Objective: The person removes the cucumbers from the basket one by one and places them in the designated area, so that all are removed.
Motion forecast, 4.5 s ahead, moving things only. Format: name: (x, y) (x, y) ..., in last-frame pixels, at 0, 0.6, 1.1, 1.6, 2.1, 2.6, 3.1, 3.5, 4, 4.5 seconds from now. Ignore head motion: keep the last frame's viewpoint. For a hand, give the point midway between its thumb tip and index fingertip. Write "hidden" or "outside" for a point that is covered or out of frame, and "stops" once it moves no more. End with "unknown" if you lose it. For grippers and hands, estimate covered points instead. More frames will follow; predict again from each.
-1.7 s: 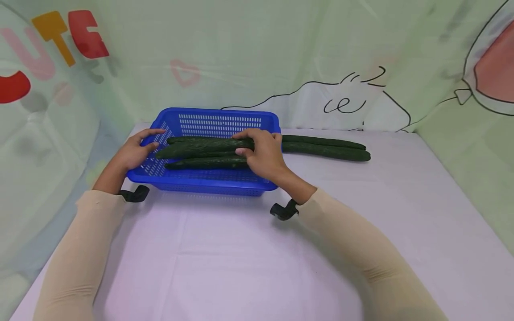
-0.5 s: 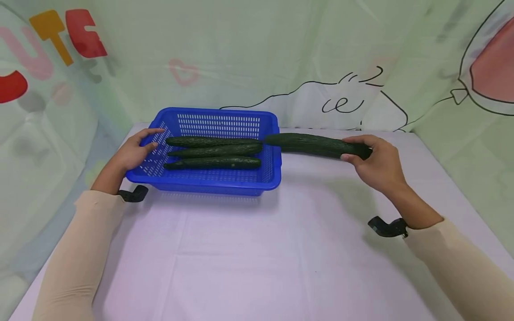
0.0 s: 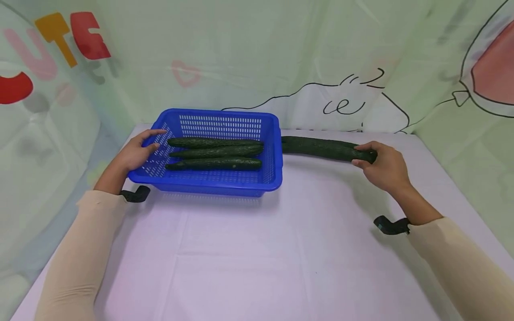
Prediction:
dark green cucumber: (326, 149) (318, 158) (318, 159) (318, 160) (319, 161) (324, 162) stops
right hand: (366, 156) (345, 161) (343, 162) (342, 163) (343, 162) (331, 149) (273, 156) (257, 164) (257, 164) (256, 158)

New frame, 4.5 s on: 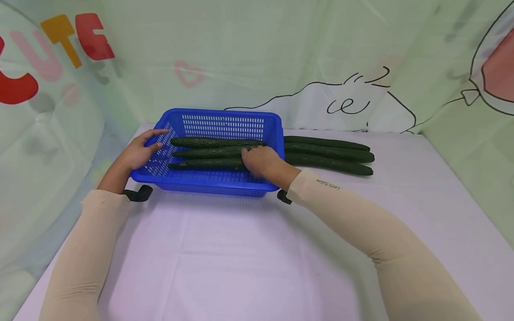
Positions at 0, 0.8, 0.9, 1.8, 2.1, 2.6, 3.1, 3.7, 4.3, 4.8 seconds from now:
green cucumber with a yellow spot: (217, 163) (216, 161) (216, 161) (216, 160) (215, 159) (211, 146) (211, 143) (216, 140) (246, 148) (294, 148)
right hand: (258, 158) (255, 157) (252, 156) (240, 161) (241, 158) (244, 146) (248, 143) (256, 141) (290, 152) (340, 155)

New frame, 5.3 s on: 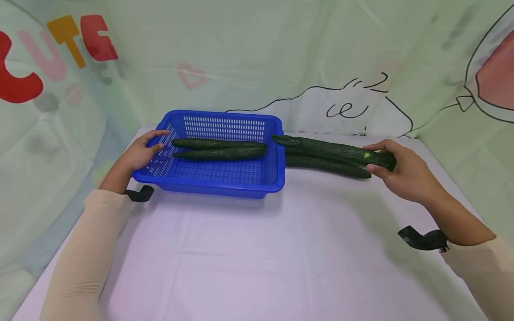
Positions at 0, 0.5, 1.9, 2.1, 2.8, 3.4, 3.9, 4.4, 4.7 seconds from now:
green cucumber with a yellow spot: (334, 152) (340, 159) (319, 173) stops
right hand: (377, 158) (381, 164) (353, 177) stops

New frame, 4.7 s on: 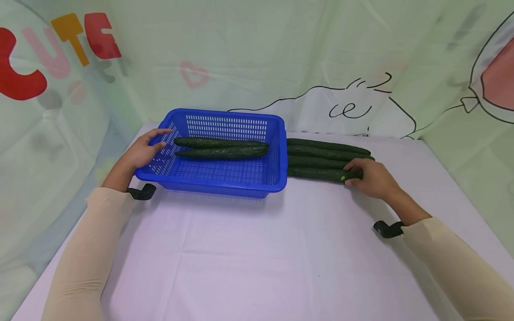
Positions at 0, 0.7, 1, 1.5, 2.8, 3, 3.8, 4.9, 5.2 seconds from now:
green cucumber with a yellow spot: (323, 175) (323, 173) (323, 176) (333, 176) stops
right hand: (357, 176) (360, 175) (360, 175) (331, 161) (265, 151) (262, 154) (257, 161) (250, 151) (249, 154)

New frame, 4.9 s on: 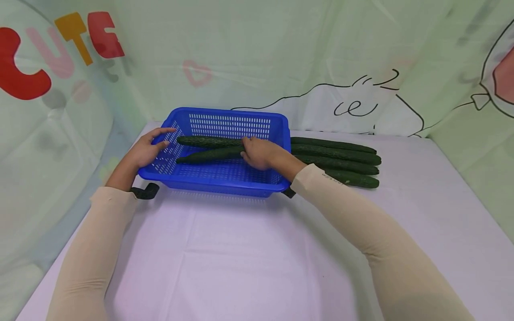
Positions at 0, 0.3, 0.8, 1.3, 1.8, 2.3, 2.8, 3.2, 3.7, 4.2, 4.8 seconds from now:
tapered dark green cucumber: (222, 154) (223, 155) (223, 156) (223, 156) (222, 155) (222, 147) (225, 140) (246, 140) (293, 154) (327, 173) (369, 178)
right hand: (254, 150) (252, 153) (250, 157) (249, 155) (250, 152) (250, 143) (260, 137) (290, 143) (331, 161) (372, 180) (410, 186)

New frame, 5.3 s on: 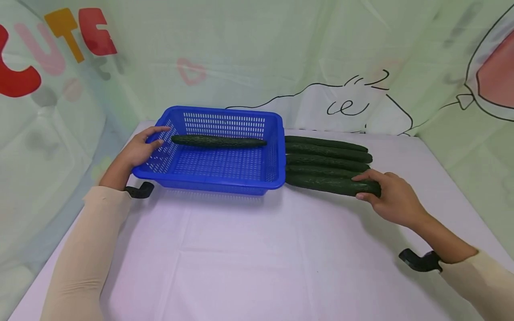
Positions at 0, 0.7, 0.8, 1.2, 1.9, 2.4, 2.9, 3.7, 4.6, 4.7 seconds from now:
tapered dark green cucumber: (329, 185) (324, 181) (324, 181) (324, 182) (324, 183) (325, 184) (367, 188) stops
right hand: (368, 188) (356, 183) (355, 183) (355, 184) (357, 186) (356, 181) (311, 153) (265, 141) (259, 148) (260, 148)

